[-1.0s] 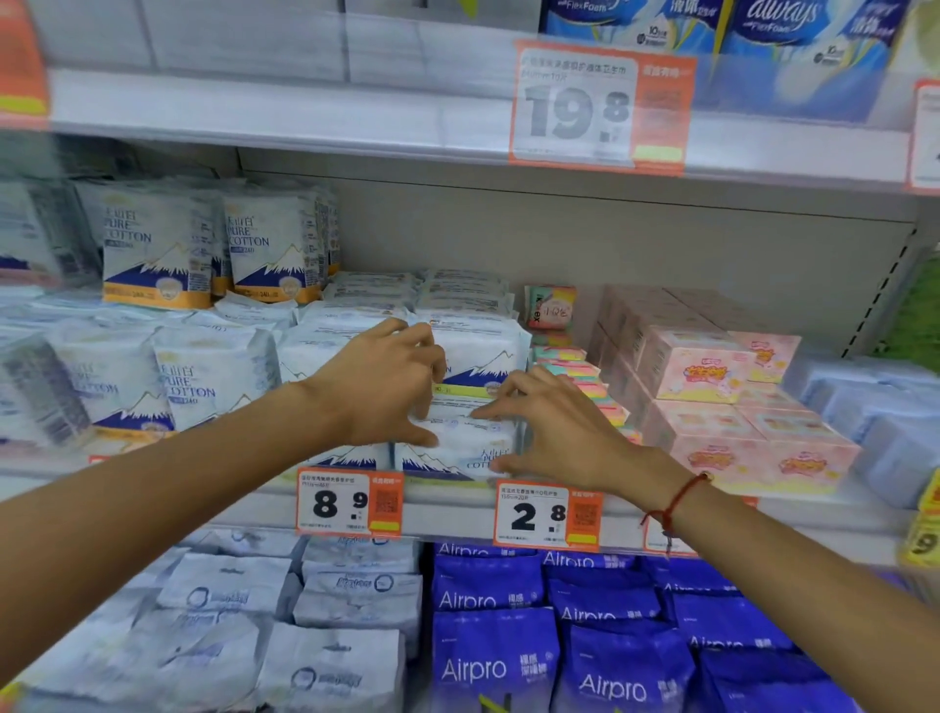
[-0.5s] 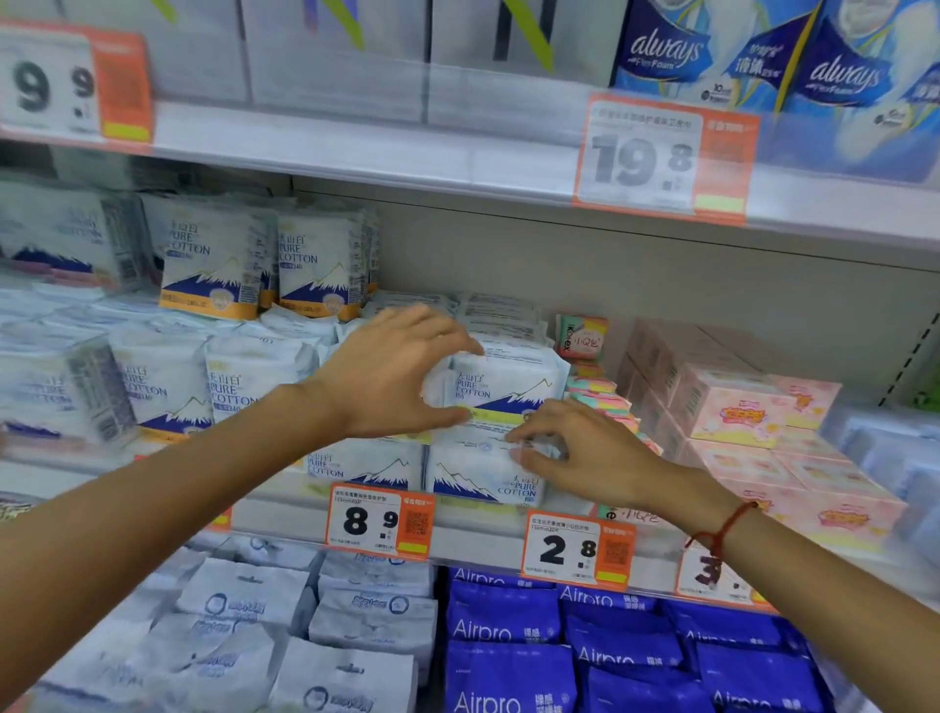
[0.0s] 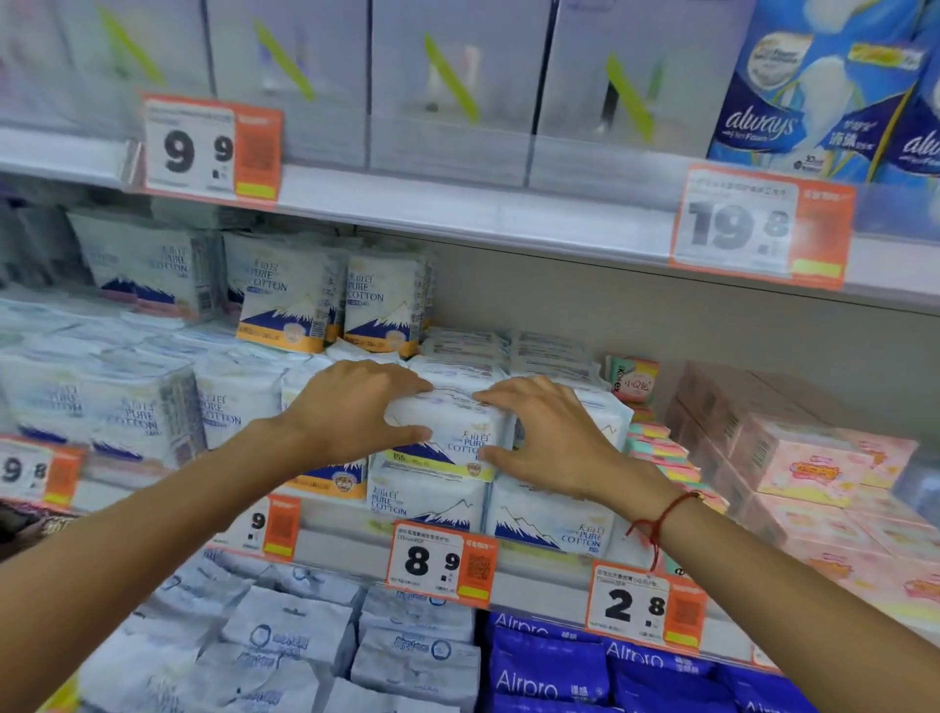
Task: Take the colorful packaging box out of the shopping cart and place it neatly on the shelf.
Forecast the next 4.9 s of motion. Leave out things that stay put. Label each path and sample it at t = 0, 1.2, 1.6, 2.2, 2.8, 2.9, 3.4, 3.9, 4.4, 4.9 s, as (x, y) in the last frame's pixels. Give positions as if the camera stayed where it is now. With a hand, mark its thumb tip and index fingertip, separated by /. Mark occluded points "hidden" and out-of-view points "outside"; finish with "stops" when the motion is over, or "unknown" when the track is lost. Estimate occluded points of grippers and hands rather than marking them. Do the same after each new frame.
white cotton pad pack with green stripe: (441, 434) (450, 405) (454, 406) (459, 407) (445, 408) stops
white cotton pad pack with green stripe: (587, 419) (587, 419) (566, 416) (549, 421) (565, 415) stops
white cotton pad pack with orange stripe: (286, 297) (286, 297) (286, 297) (286, 297) (286, 297) (286, 297) (286, 297) (290, 299) (306, 300) (305, 299)
left hand: (438, 427)/(437, 376) (439, 411)/(444, 357) (438, 416)/(440, 364) (450, 409)/(472, 359) (443, 482)/(462, 457) (436, 481)/(454, 448) (245, 411)/(268, 350) (274, 327)/(297, 255) (299, 325)/(320, 249) (302, 305)/(319, 249)
right hand: (473, 443)/(470, 381) (472, 423)/(476, 368) (467, 426)/(474, 364) (535, 432)/(535, 367) (517, 507)/(509, 466) (515, 511)/(510, 470) (348, 433)/(343, 363) (394, 326)/(375, 275) (400, 332)/(371, 272) (387, 331)/(374, 262)

